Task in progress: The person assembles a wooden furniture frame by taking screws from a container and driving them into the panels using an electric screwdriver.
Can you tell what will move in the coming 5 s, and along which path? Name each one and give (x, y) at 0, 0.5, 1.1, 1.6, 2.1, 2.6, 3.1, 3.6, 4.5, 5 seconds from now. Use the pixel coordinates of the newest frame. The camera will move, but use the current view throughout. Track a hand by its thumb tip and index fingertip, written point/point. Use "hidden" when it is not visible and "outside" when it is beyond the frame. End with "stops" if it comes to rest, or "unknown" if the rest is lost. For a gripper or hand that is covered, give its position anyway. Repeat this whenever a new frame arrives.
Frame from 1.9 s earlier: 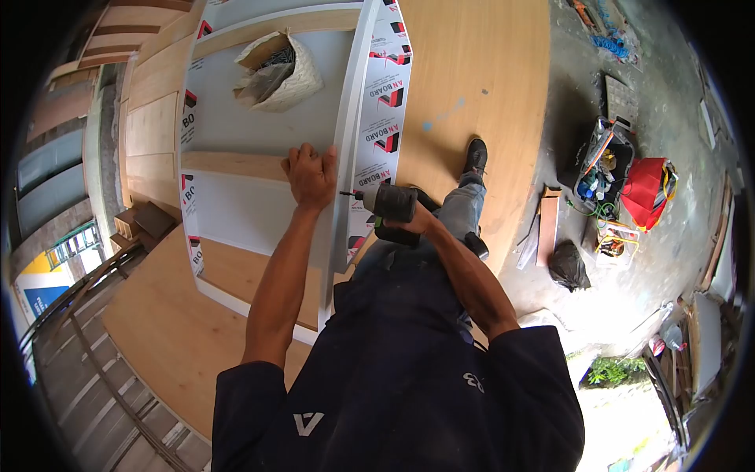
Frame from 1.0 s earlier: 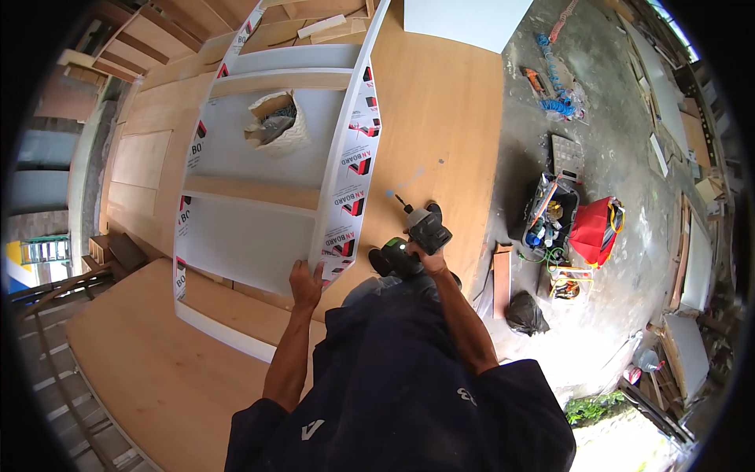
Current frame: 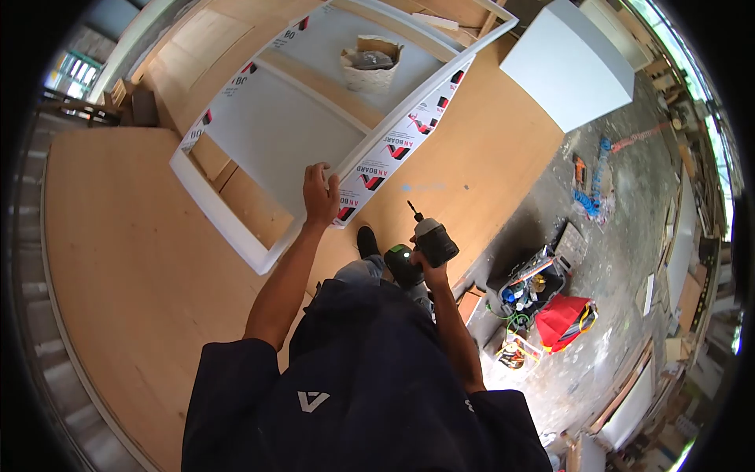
cordless electric screwdriver: (433, 243) (382, 303) (337, 315) (313, 322) (308, 318) (308, 310) (313, 295) stops
white wooden furniture frame: (330, 94) (267, 183) (267, 183) (267, 183) (267, 183) (267, 183) (267, 183) (267, 183) (278, 167) (278, 165)
small metal screw: hidden hidden hidden (269, 295) (274, 290) (276, 281) (278, 269) (278, 266) stops
left hand: (334, 176)/(329, 169) (313, 286)/(316, 280) (280, 300)/(281, 295) (260, 294)/(268, 291) (265, 279)/(274, 285) (266, 274)/(276, 276) (277, 266)/(288, 268) (279, 265)/(288, 267) (273, 258)/(267, 244) (269, 261)/(274, 244)
right hand: (414, 254)/(414, 240) (376, 316)/(371, 305) (330, 329)/(327, 318) (304, 335)/(305, 320) (296, 332)/(298, 313) (296, 322)/(298, 304) (298, 307)/(299, 297) stops

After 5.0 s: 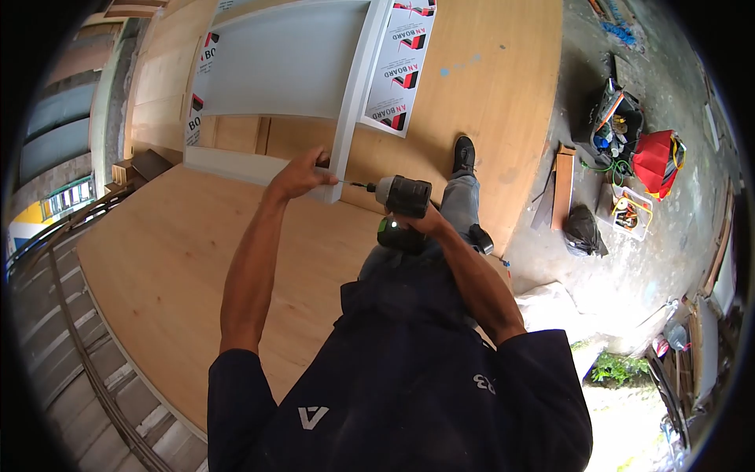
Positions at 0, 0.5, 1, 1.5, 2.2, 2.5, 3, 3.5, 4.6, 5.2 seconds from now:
cordless electric screwdriver: (405, 197) (404, 198) (403, 198) (399, 196) (391, 195) (391, 195) (414, 193) (414, 216) (401, 232) (400, 218)
white wooden furniture frame: (287, 65) (288, 68) (288, 66) (287, 63) (286, 64) (285, 65) (285, 64) (288, 84) stops
left hand: (335, 182)/(333, 162) (337, 183)/(340, 162) (338, 182)/(337, 165) (339, 182)/(330, 168) (336, 175)/(331, 167) (335, 175)/(325, 167) (343, 181)/(333, 166) (272, 204)/(278, 200) (337, 212)/(347, 206) (346, 196)/(360, 191)
right hand: (395, 218)/(390, 211) (394, 219)/(390, 212) (393, 219)/(389, 212) (388, 217)/(385, 210) (384, 217)/(379, 208) (385, 219)/(378, 207) (404, 215)/(401, 194) (405, 239)/(401, 216) (397, 251)/(387, 229) (396, 241)/(389, 218)

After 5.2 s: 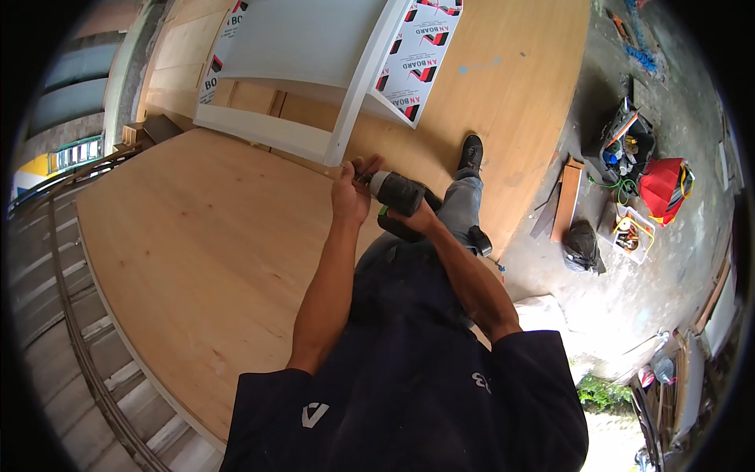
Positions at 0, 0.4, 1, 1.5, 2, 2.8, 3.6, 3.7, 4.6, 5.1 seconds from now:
cordless electric screwdriver: (398, 194) (396, 192) (395, 190) (394, 190) (393, 191) (387, 189) (382, 184) (381, 185) (502, 116) (603, 77)
white wooden furniture frame: (307, 53) (307, 53) (303, 53) (301, 57) (303, 56) (301, 61) (301, 57) (301, 57) outside outside
small metal screw: (355, 177) (350, 173) (343, 168) (342, 167) (341, 168) (338, 168) hidden hidden hidden hidden
right hand: (391, 216)/(386, 192) (389, 213)/(383, 192) (386, 211)/(384, 194) (386, 211)/(382, 193) (385, 211)/(382, 195) (380, 210)/(375, 192) (375, 202)/(368, 181) (375, 203)/(367, 182) (484, 130)/(486, 113) (587, 83)/(592, 80)

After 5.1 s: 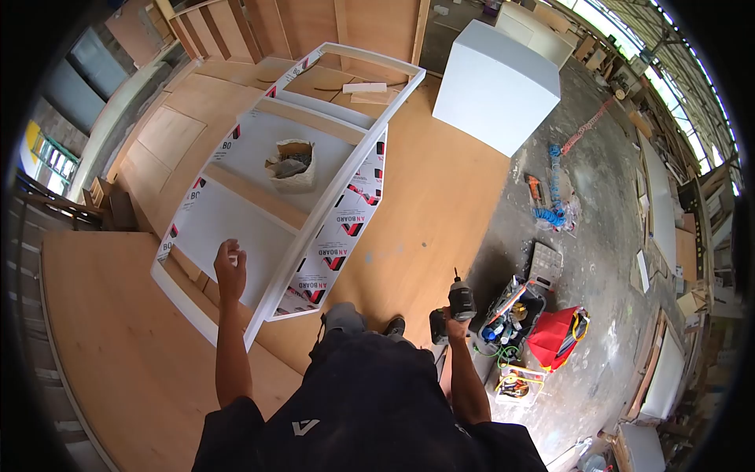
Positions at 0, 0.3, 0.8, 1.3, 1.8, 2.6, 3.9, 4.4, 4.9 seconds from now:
cordless electric screwdriver: (460, 302) (464, 304) (478, 253) (484, 255) (504, 262) (519, 271) (532, 278) (530, 283) (525, 270)
white wooden furniture frame: (293, 159) (293, 159) (298, 151) (295, 144) (295, 138) (275, 172) (271, 177) stops
left hand: (242, 254)/(236, 244) (277, 151)/(274, 139) (322, 134)/(342, 119) (318, 125)/(334, 115) (303, 100)/(325, 81) (281, 134)/(289, 117) (295, 163)/(293, 164) (294, 168)/(292, 167) (285, 152)/(285, 151)
right hand: (442, 309)/(447, 307) (454, 306)/(461, 304) (465, 247)/(470, 244) (474, 254)/(481, 251) (490, 256)/(496, 253) (504, 268)/(504, 267) (518, 282)/(522, 281) (516, 286)/(520, 283) (511, 277)/(514, 267)

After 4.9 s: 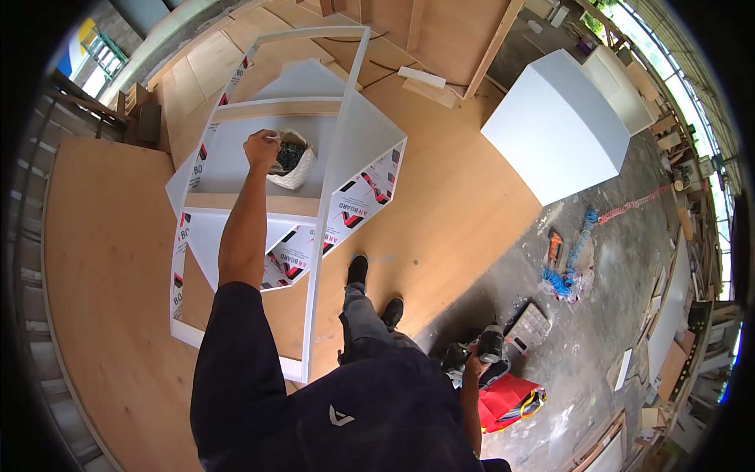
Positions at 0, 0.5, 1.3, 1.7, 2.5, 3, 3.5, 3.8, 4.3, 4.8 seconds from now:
cordless electric screwdriver: (488, 346) (468, 329) (310, 334) (355, 302) (418, 219) (486, 319) (403, 396) (395, 397) (400, 383) (413, 368)
white wooden furniture frame: (265, 153) (265, 153) (279, 150) (269, 151) (284, 158) (287, 170) stops
small metal screw: (272, 138) (205, 200) hidden hidden hidden hidden hidden (365, 353) (383, 332) (401, 326)
left hand: (277, 140)/(277, 137) (205, 208)/(208, 200) (172, 322)/(173, 318) (197, 337)/(198, 332) (248, 348)/(249, 344) (285, 367)/(287, 371) (369, 361)/(362, 365) (366, 350)/(358, 351) (382, 326)/(381, 329) (399, 320)/(402, 322)
right hand: (471, 346)/(479, 338) (448, 330)/(452, 328) (300, 346)/(316, 329) (347, 318)/(358, 298) (421, 234)/(431, 216) (465, 317)/(474, 314) (387, 391)/(394, 387) (377, 393)/(386, 389) (382, 385)/(392, 375) (394, 373)/(409, 357)

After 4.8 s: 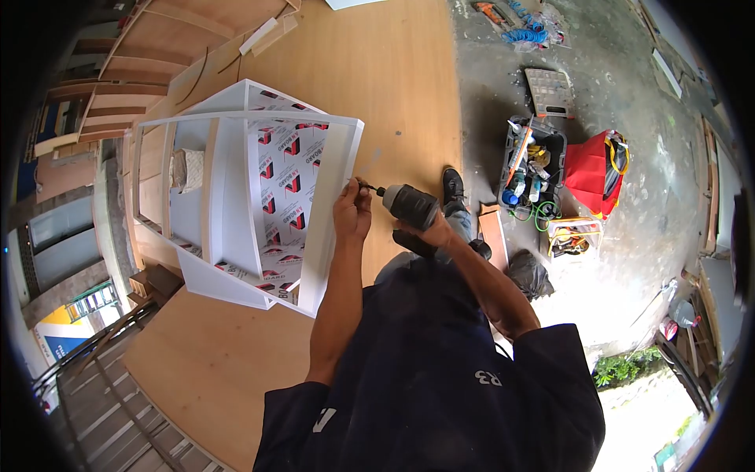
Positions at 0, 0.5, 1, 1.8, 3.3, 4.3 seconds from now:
cordless electric screwdriver: (410, 206) (409, 194) (407, 186) (407, 185) (406, 184) (399, 181)
small metal screw: (360, 183) (360, 175) (358, 169) (356, 166) stops
left hand: (351, 181)/(359, 179) (359, 174)/(367, 174) (359, 168)/(364, 168) (326, 172)/(321, 180) (346, 158)/(341, 168) (345, 155)/(342, 166)
right hand: (397, 227)/(395, 200) (396, 214)/(395, 202) (394, 207)/(392, 199) (396, 206)/(393, 199) (395, 206)/(394, 200) (388, 206)/(387, 198)

